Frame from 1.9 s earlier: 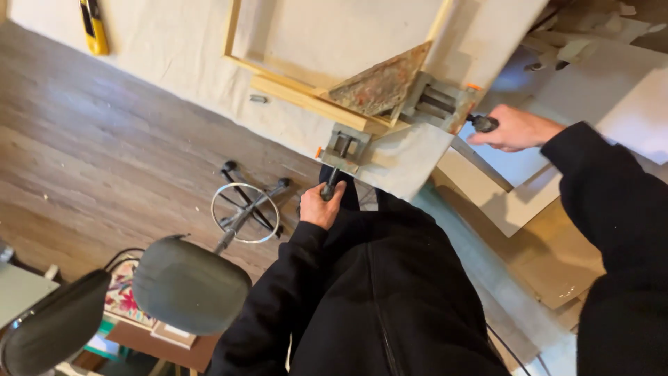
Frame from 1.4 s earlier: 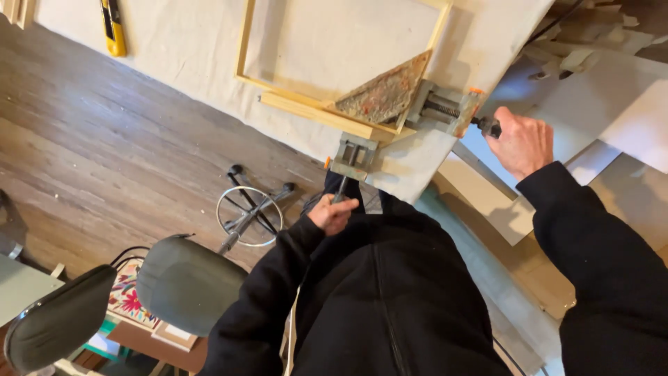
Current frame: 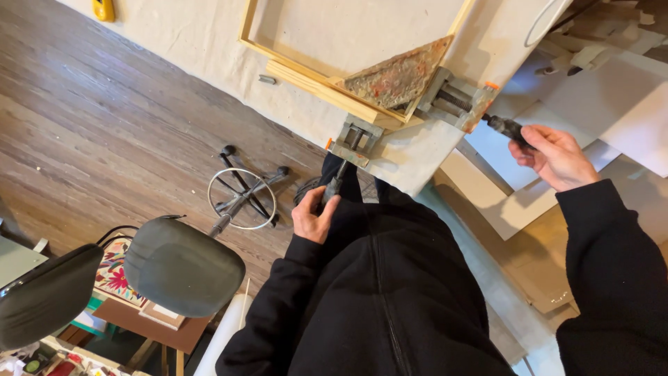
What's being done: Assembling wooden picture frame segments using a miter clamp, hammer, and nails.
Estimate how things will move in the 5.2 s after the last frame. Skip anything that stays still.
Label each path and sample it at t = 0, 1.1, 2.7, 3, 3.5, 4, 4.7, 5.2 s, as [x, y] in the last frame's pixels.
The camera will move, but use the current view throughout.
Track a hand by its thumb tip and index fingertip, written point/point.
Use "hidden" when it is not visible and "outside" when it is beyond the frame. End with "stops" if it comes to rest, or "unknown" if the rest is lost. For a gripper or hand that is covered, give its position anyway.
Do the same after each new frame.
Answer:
rectangular wooden picture frame: [355, 29] [355, 29] outside [183, 51] [172, 152] [136, 171] [136, 184] [143, 183]
mottled triangular wood block: [400, 77] [403, 77] [326, 20] stops
gray miter clamp with black handles: [405, 115] [419, 110] [382, 94] stops
left hand: [336, 198]/[327, 189] [371, 124]/[370, 64] [259, 17]/outside outside [149, 132]/[114, 89] [142, 162]/[107, 130] [153, 193]/[122, 166] [159, 194]/[133, 168]
right hand: [529, 127]/[512, 138] [519, 145]/[543, 138] outside outside [245, 85]/[258, 4] [270, 121]/outside [246, 115]/outside [296, 55]/outside

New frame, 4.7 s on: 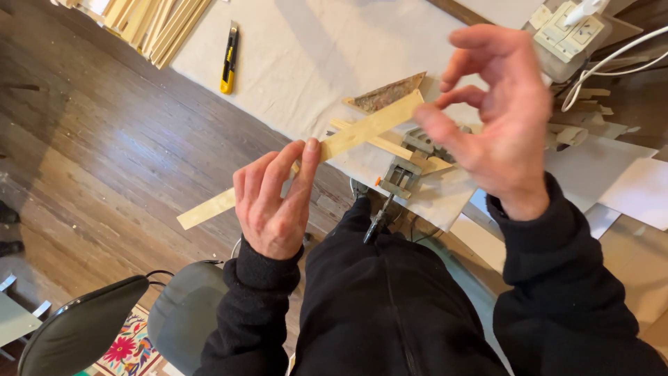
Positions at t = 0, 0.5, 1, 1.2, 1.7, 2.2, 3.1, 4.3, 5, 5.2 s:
rectangular wooden picture frame: [305, 160] [303, 163] [306, 164] [309, 166] [286, 161] [246, 124] [249, 85] [353, 39] stops
left hand: [306, 172]/[311, 141] [305, 177]/[311, 147] [305, 180]/[313, 149] [307, 183]/[315, 152] [272, 162]/[268, 142] [175, 144]/[156, 120] [183, 65]/[181, 57] [232, 70]/[227, 55] [275, 167]/[273, 162] [291, 165]/[292, 169]
right hand: [423, 101]/[458, 39] [463, 69]/[463, 31] [423, 145]/[433, 68] [428, 151]/[440, 69] [420, 216]/[418, 189] [335, 297]/[349, 286] [359, 262]/[353, 252] [372, 223]/[365, 215] [336, 240]/[334, 240] [345, 240]/[347, 248]

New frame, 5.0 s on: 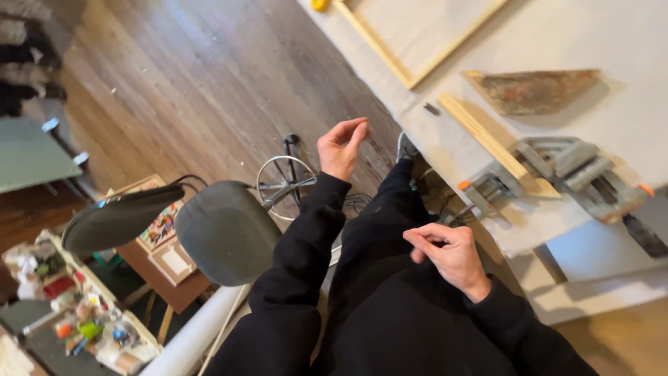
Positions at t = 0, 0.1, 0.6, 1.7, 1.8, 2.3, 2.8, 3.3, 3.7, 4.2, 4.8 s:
yellow and black utility knife: [319, 4] [319, 4] [319, 4] [481, 282] [521, 296] [520, 249] [537, 257] [520, 246] [538, 256] [522, 255] [526, 268]
left hand: [363, 127]/[361, 118] [383, 130]/[381, 134] [406, 125]/[406, 115] [517, 275]/[530, 254] [541, 243]/[573, 231] [537, 198]/[564, 196] [529, 195]/[560, 195] [525, 199]/[554, 197] [529, 201]/[558, 199] stops
right hand: [412, 238]/[408, 234] [421, 241]/[418, 246] [446, 249]/[444, 243] [564, 264]/[593, 250] [574, 264]/[605, 258] [570, 228]/[592, 223] [566, 227]/[582, 228] [557, 222]/[575, 224] [567, 228]/[582, 232] [560, 230]/[574, 231] [564, 233]/[581, 235]

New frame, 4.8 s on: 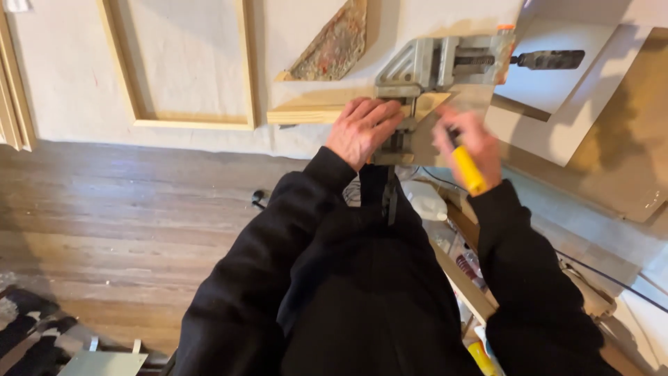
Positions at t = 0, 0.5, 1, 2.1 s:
yellow and black utility knife: [463, 162] [496, 162] [467, 188] [100, 104]
left hand: [384, 132]/[400, 112] [415, 166]/[415, 131] [342, 166]/[349, 171] [117, 115]/[75, 108]
right hand: [439, 129]/[449, 119] [470, 153]/[470, 144] [428, 187]/[432, 174] [511, 244]/[498, 220]

